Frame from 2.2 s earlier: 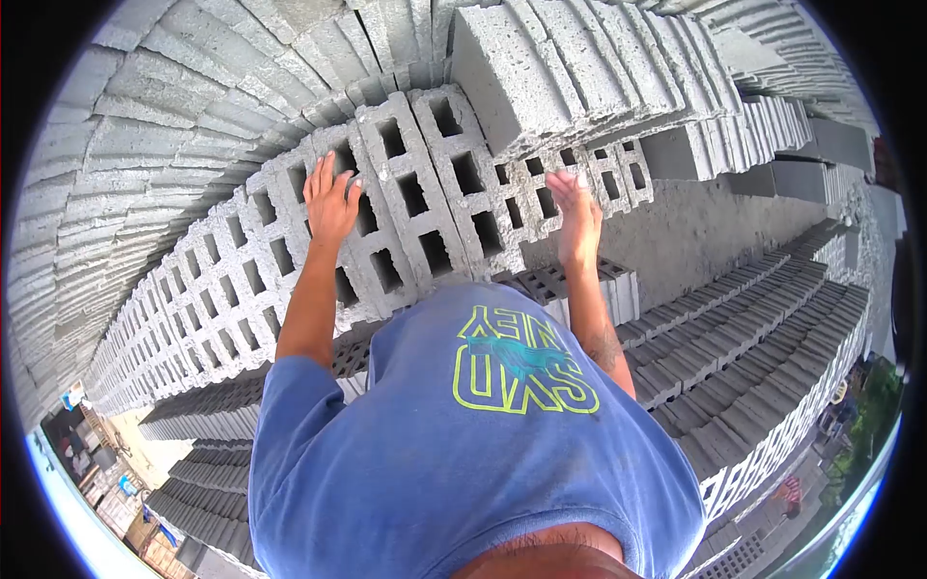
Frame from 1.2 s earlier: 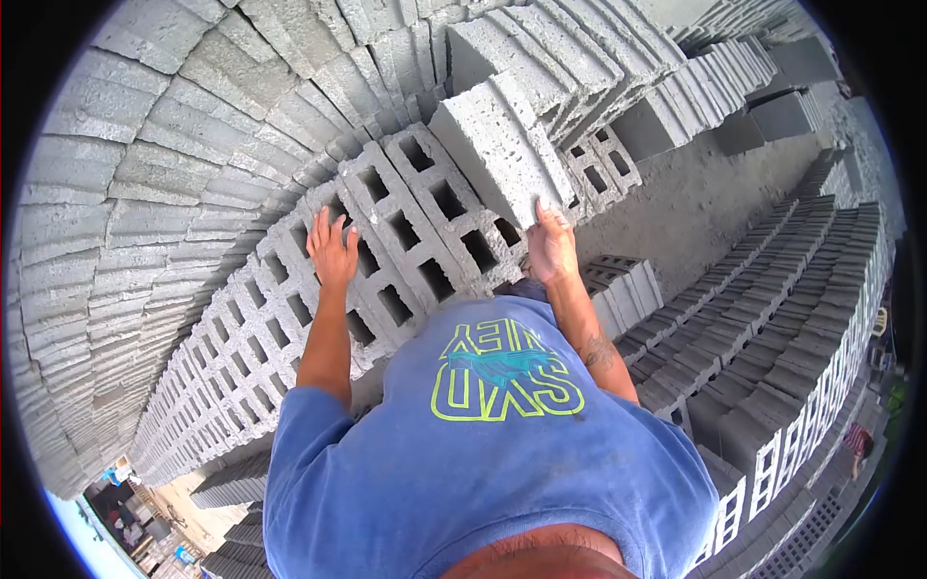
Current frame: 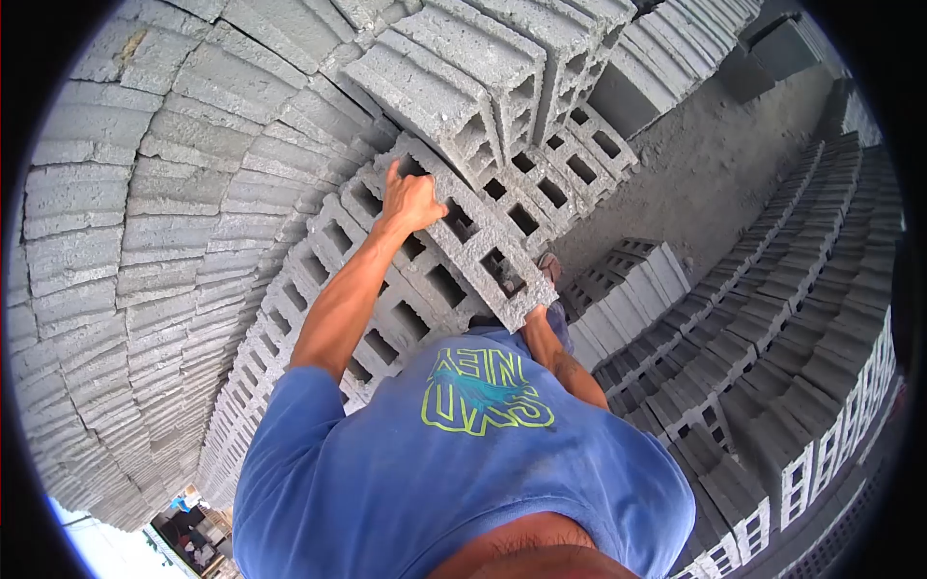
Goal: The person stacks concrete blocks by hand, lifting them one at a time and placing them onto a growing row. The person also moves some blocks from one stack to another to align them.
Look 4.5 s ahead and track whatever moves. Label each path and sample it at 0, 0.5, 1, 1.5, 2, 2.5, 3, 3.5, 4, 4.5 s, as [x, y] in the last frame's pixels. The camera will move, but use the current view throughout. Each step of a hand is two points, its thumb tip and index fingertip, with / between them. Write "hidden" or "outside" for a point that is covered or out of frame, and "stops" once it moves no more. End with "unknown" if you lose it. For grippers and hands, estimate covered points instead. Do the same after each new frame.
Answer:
gray hollow concrete block: [466, 229] [452, 208] stops
gray hollow concrete block: [427, 104] [427, 104] [416, 114] [438, 122] [529, 207] [536, 225] [478, 183] [488, 176] stops
gray hollow concrete block: [488, 69] [488, 69] [488, 69] [488, 69] [488, 69] [488, 69] [488, 69] [488, 69] [488, 69] [470, 56]
left hand: [442, 207]/[428, 200] [437, 193]/[416, 166] [427, 261]/[408, 240] [424, 258]/[407, 239] [476, 175]/[455, 141] [523, 202]/[504, 188] [467, 156]/[452, 143] [470, 163]/[453, 141] [475, 162]/[456, 135] [460, 201]/[437, 178]
right hand: [550, 279]/[522, 266] [579, 221]/[566, 222] [438, 97]/[471, 101] [484, 139]/[484, 128] [631, 263]/[585, 245] [604, 277]/[579, 266] [548, 241]/[533, 230] [577, 209]/[556, 207] [573, 176]/[557, 180] [497, 53]/[496, 74]

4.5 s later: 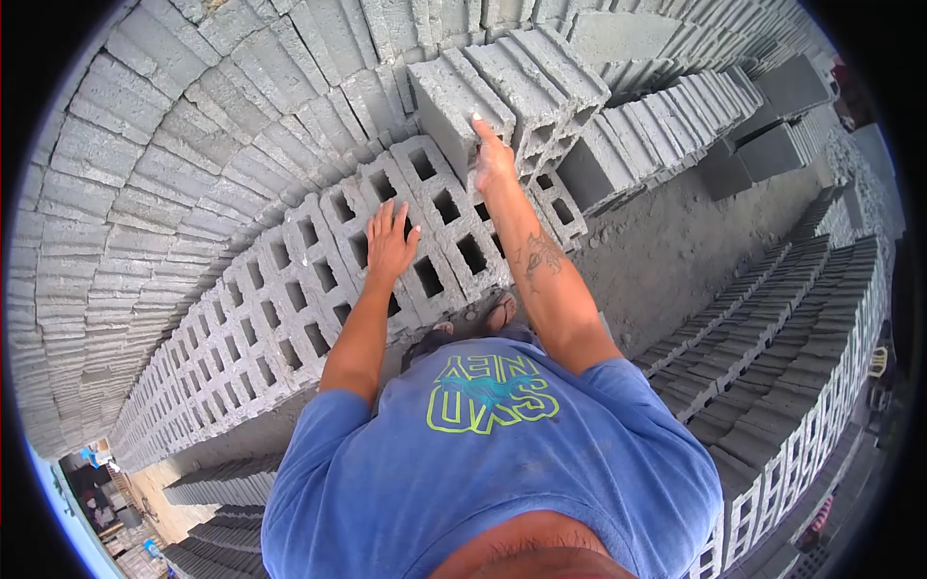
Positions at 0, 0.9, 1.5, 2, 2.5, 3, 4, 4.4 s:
gray hollow concrete block: [458, 109] [526, 224] [491, 215] [487, 190] stops
gray hollow concrete block: [519, 90] [519, 90] [519, 90] [519, 90] [511, 96] [564, 176] [518, 184] [527, 170]
left hand: [418, 227]/[404, 204] [497, 179]/[479, 165] [482, 188]/[472, 178] [470, 173]/[464, 167] [466, 197]/[454, 169] [504, 117]/[481, 105] [514, 157]/[507, 143] [474, 173]/[463, 149]
right hand: [478, 111]/[477, 129] [594, 286]/[560, 263] [542, 279]/[521, 264] [589, 224]/[582, 222] [534, 96]/[530, 106] [637, 220]/[594, 202] [572, 246]/[548, 244] [614, 236]/[597, 237]

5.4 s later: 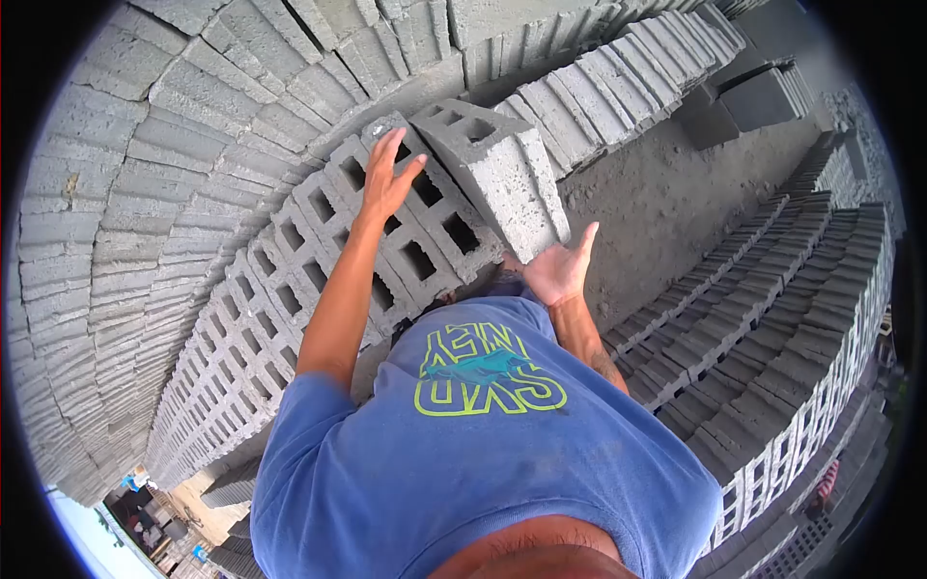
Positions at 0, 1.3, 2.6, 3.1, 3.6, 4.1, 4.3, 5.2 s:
gray hollow concrete block: [495, 174] [458, 168] [466, 159] stops
left hand: [422, 159]/[404, 129] [452, 148]/[439, 139] [313, 241]/[300, 241] [359, 291]/[334, 288] [374, 272]/[351, 261] [429, 305]/[415, 307] [505, 336]/[495, 341] [606, 328]/[597, 330]
right hand: [585, 225]/[533, 207] [528, 235]/[520, 235] [543, 208]/[539, 222] [542, 203]/[538, 211] [572, 277]/[577, 259] [656, 164]/[654, 178] [669, 177]/[675, 186] [551, 156]/[526, 145]

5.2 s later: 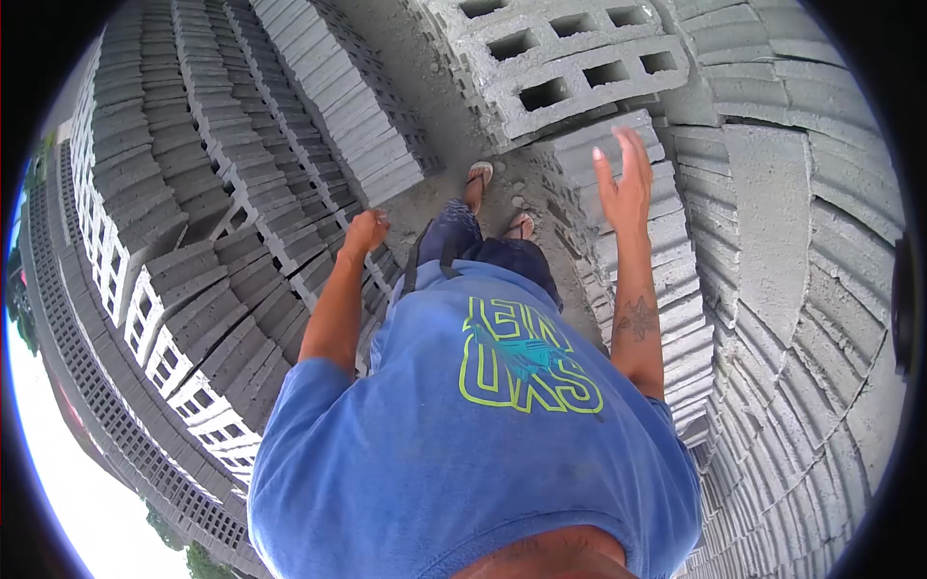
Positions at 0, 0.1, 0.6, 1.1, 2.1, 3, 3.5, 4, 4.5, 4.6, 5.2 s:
gray hollow concrete block: [395, 182] [395, 182] [397, 176] [406, 178] [484, 131] [639, 41] [652, 71] [659, 83] stops
left hand: [386, 223]/[384, 214] [394, 225]/[392, 216] [426, 185]/[432, 176] [395, 206]/[412, 192] [317, 376]/[395, 312] [540, 115]/[610, 91] [494, 141]/[529, 99] [339, 204]/[338, 198] [351, 167]/[350, 171] [360, 159]/[355, 164] [375, 158]/[355, 163]
right hand: [600, 152]/[616, 130] [610, 142]/[634, 119] [606, 146]/[624, 126] [582, 151]/[612, 127] [643, 155]/[650, 99] [724, 84]/[725, 55] [717, 103]/[715, 45] [351, 170]/[366, 163] [383, 148]/[417, 136] [391, 150]/[420, 132] [389, 174]/[403, 165]

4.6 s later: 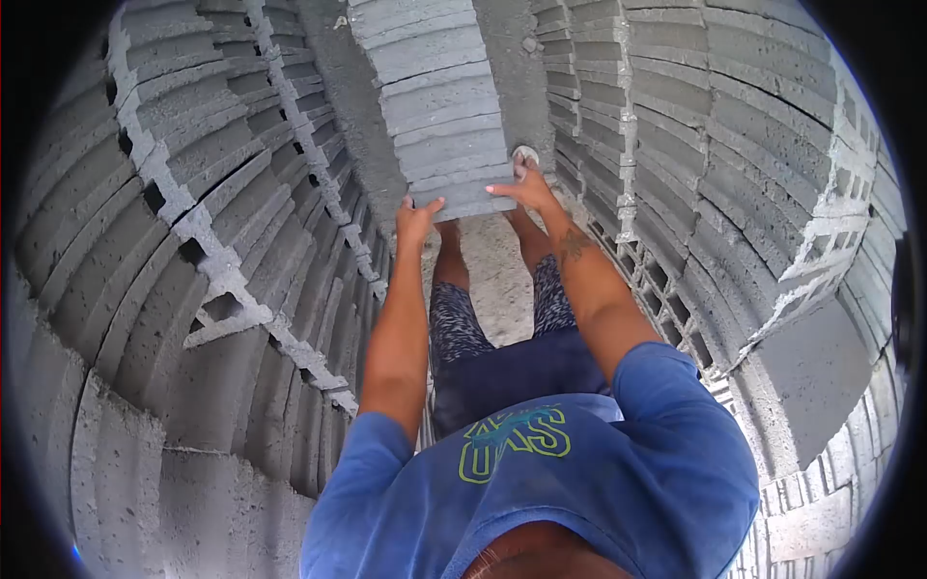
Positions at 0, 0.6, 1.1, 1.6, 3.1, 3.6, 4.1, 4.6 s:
gray hollow concrete block: [811, 373] [811, 373] [811, 373] [811, 373] [811, 373] [811, 373] [816, 380] [821, 418]
gray hollow concrete block: [462, 198] [434, 204] [408, 198] [383, 199] [863, 430] [856, 405] [860, 390] [860, 406]
left hand: [444, 200]/[420, 191] [474, 210]/[428, 197] [447, 211]/[392, 201] [401, 220]/[357, 217] [828, 496]/[816, 464] [833, 435]/[856, 384] [858, 406]/[866, 366] [816, 407]/[859, 367]
right hand: [486, 190]/[521, 163] [466, 215]/[477, 196] [473, 175]/[483, 169] [436, 184]/[442, 159] [874, 407]/[875, 403] [820, 444]/[827, 414] [806, 416]/[819, 382] [779, 476]/[789, 433]

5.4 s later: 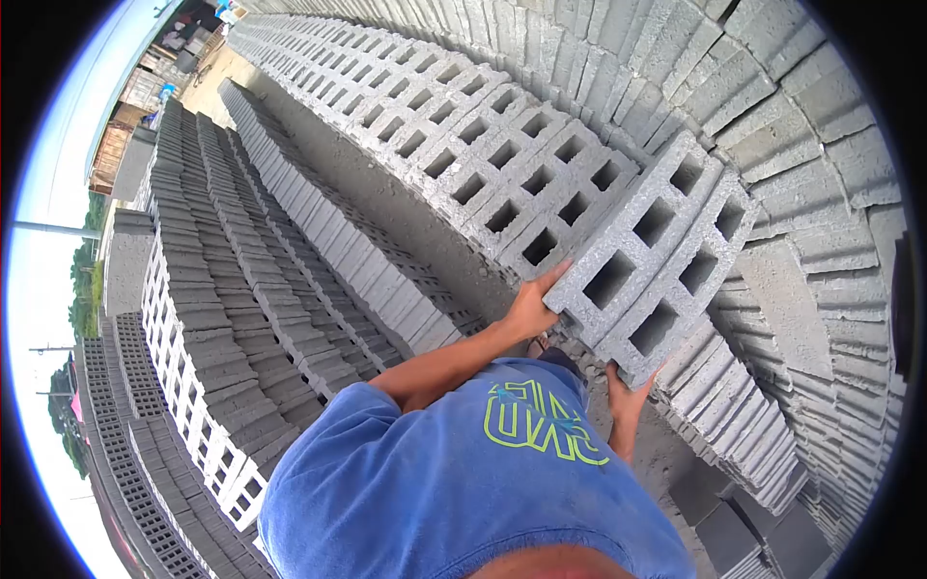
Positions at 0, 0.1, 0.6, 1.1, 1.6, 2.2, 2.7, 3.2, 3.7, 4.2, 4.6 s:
gray hollow concrete block: [452, 357] [452, 357] [452, 357] [452, 357] [449, 356] [465, 346] [421, 347] [388, 274] [532, 240] [545, 237] [537, 246]
left hand: [557, 302]/[569, 257] [556, 305]/[567, 258] [445, 347]/[444, 322] [405, 384]/[403, 374] [465, 362]/[466, 349] [464, 369]/[470, 354] [399, 382]/[416, 351] [382, 418]/[413, 372] [483, 349]/[495, 330] [475, 321]/[490, 290] [543, 216]/[571, 189]
right hand: [610, 362]/[661, 343] [605, 363]/[647, 342] [592, 370]/[665, 363] [492, 358]/[503, 346] [483, 354]/[490, 355] [498, 373]/[509, 369] [380, 416]/[414, 366] [366, 434]/[394, 376] [493, 387]/[517, 362] [466, 359]/[477, 355] [482, 354]/[488, 344]

